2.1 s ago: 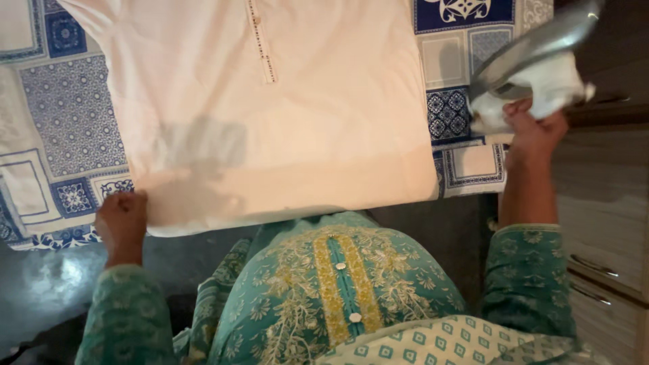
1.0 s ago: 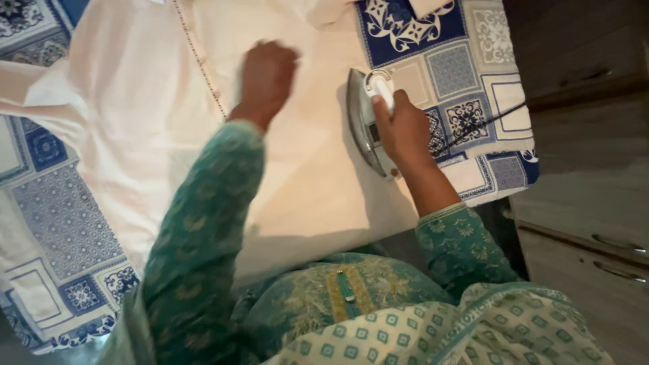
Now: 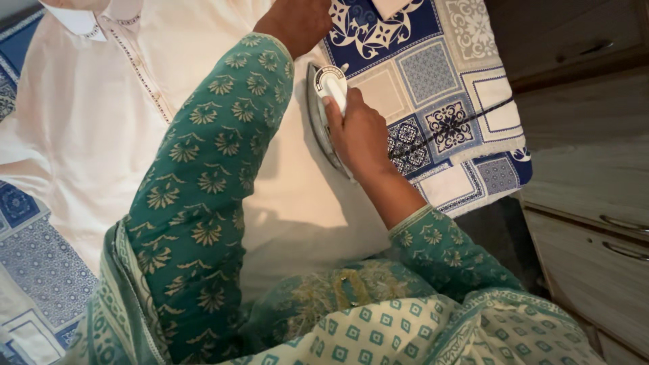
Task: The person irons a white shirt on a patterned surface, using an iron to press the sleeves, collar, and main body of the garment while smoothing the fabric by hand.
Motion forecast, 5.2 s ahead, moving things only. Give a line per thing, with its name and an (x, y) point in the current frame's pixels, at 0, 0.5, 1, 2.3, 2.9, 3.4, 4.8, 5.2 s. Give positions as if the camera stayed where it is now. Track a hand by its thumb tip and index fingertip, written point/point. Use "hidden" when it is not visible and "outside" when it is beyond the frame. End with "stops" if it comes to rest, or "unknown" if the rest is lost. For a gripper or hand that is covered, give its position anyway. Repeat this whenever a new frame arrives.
white and steel clothes iron: (331, 119) (331, 114) (339, 122) (350, 107) (336, 169) (299, 138) (275, 172) (285, 216)
white collared shirt: (172, 130) (186, 158) (237, 228) stops
left hand: (310, 23)/(316, 19) (313, 22)/(312, 17) (196, 250)/(191, 245) (167, 300)/(135, 298) (173, 300)/(138, 299) (177, 299)/(142, 298) stops
right hand: (326, 101)/(344, 102) (328, 93)/(346, 98) (333, 88)/(354, 93) (336, 82)/(357, 67) (325, 161)/(343, 141) (276, 122)/(301, 105) (253, 148)/(285, 150) (269, 198)/(305, 199)

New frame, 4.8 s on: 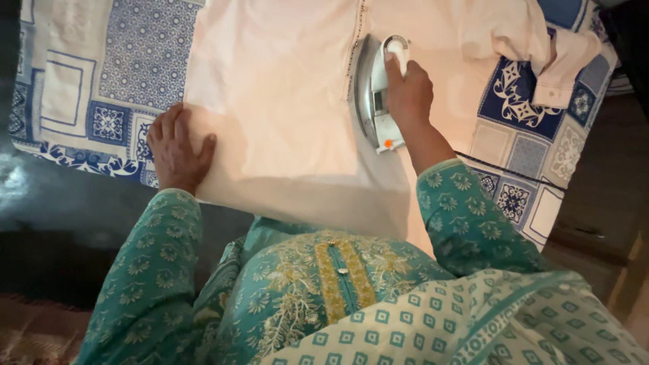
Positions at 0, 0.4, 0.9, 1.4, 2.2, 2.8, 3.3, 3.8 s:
white and steel clothes iron: (380, 94) (370, 130) (366, 129) (383, 90) (384, 166) (327, 125) (333, 59) (347, 36)
white collared shirt: (343, 106) (343, 106) (343, 106) (343, 106) (343, 106) (351, 94) (367, 50) (374, 32)
left hand: (214, 137)/(189, 111) (215, 138)/(188, 111) (213, 136)/(188, 109) (217, 135)/(192, 109) (188, 152)/(165, 138) (187, 122)/(178, 118) outside outside
right hand: (389, 59)/(400, 84) (375, 103)/(395, 128) (373, 104)/(390, 124) (395, 53)/(405, 75) (379, 150)/(397, 151) (331, 94)/(340, 123) (361, 26)/(348, 54) (373, 0)/(360, 34)

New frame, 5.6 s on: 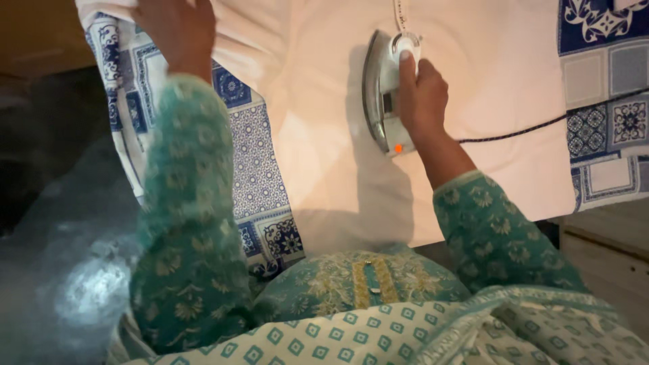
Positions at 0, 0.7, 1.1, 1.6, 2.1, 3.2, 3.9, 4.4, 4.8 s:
white and steel clothes iron: (390, 93) (394, 123) (406, 158) (401, 111) (374, 129) (347, 107) (358, 175) (361, 212) (361, 247)
white collared shirt: hidden (419, 92) (417, 113) (416, 90) (421, 93) (450, 89) (464, 148) (482, 175) (483, 172)
right hand: (405, 54)/(411, 83) (407, 91)/(417, 103) (419, 129)/(428, 142) (405, 82)/(423, 90) (374, 117)/(391, 107) (341, 104)/(350, 81) (345, 171)/(359, 148) (348, 212)/(364, 190) (354, 251)/(364, 224)

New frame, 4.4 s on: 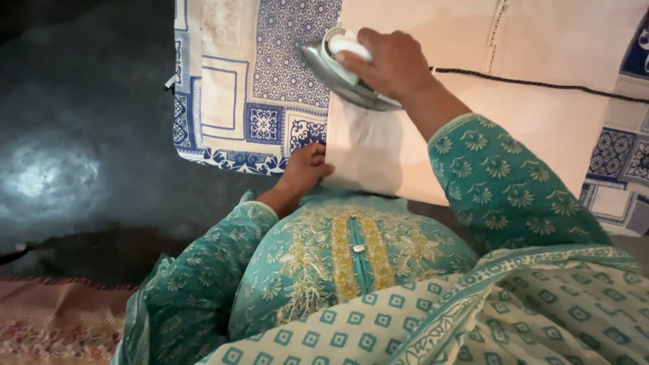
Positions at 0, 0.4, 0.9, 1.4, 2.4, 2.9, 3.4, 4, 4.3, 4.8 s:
white and steel clothes iron: (352, 71) (341, 110) (357, 67) (370, 45) (390, 132) (361, 129) (361, 85) (356, 26) (350, 76) (406, 108)
white collared shirt: (482, 86) (483, 83) (493, 87) (499, 80) (487, 82) (486, 79) (473, 60) stops
left hand: (331, 169)/(331, 156) (333, 170)/(334, 158) (336, 170)/(338, 160) (342, 162)/(342, 150) (333, 166)/(330, 155) (330, 162)/(326, 151) (254, 75)/(243, 49) (262, 66)/(238, 30) (259, 70)/(234, 36) (316, 46)/(288, 6)
right hand: (339, 59)/(363, 51) (333, 105)/(351, 91) (351, 56)/(373, 41) (367, 15)/outside (396, 137)/(404, 115) (360, 129)/(374, 110) (379, 45)/(381, 76) outside/(381, 2) (353, 48)/(369, 52) (416, 84)/(424, 110)

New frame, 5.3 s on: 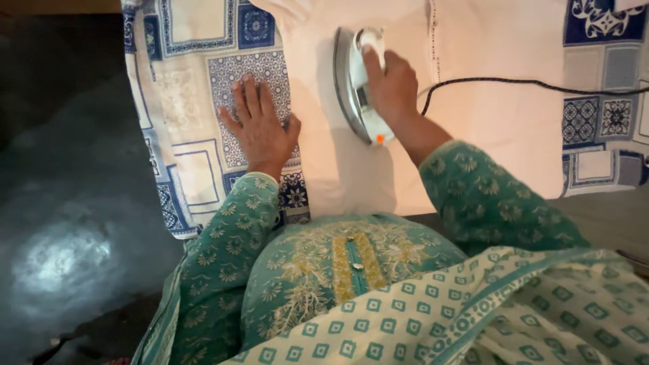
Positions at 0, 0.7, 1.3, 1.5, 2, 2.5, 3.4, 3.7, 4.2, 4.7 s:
white and steel clothes iron: (361, 87) (362, 120) (421, 81) (422, 46) (388, 52) (422, 126) (419, 49) (401, 135) (561, 165) (581, 217)
white collared shirt: (438, 89) (438, 89) (438, 89) (438, 89) (438, 89) (438, 89) (438, 89) (438, 89) (438, 89) (384, 114)
left hand: (290, 115)/(261, 83) (296, 110)/(270, 77) (297, 108)/(271, 73) (300, 106)/(273, 72) (300, 107)/(273, 75) (298, 108)/(272, 73) (300, 107)/(276, 72) (288, 120)/(263, 86) (265, 156)/(251, 152) (255, 183)/(243, 181)
right hand: (366, 49)/(379, 72) (361, 92)/(373, 105) (428, 50)/(436, 74) (436, 8)/(440, 33) (394, 11)/(402, 18) (433, 102)/(434, 126) (432, 6)/(438, 23) (397, 108)/(408, 120) (542, 148)/(555, 145) (567, 182)/(571, 189)

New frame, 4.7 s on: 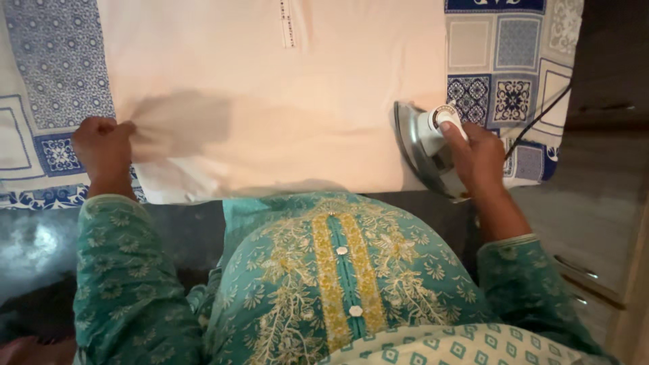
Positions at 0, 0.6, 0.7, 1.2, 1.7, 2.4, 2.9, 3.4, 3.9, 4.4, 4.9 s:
white and steel clothes iron: (433, 150) (377, 63) (354, 73) (259, 87) outside outside (539, 15) (539, 15) (539, 15) (539, 15) (532, 30)
white collared shirt: (289, 61) (281, 57) (281, 55) (283, 44) (290, 28) (281, 16) (280, 8) (280, 9) (281, 28) (294, 85) (284, 81)
left hand: (132, 128)/(119, 126) (114, 66)/(107, 71) (115, 64)/(109, 67) (123, 59)/(115, 58) (144, 61)/(121, 52) (130, 52)/(105, 49) (129, 51)/(99, 47) (139, 68)/(134, 75) (131, 93)/(130, 92) (162, 161)/(154, 157) (129, 97)/(114, 105)
right hand: (445, 125)/(455, 136) (420, 16)/(425, 44) (399, 32)/(410, 53) (318, 97)/(338, 111) outside (558, 52)/(544, 36) (478, 79)/(482, 75) (429, 96)/(446, 89) (438, 119)/(446, 114) (438, 167)/(454, 157) (499, 82)/(520, 68)

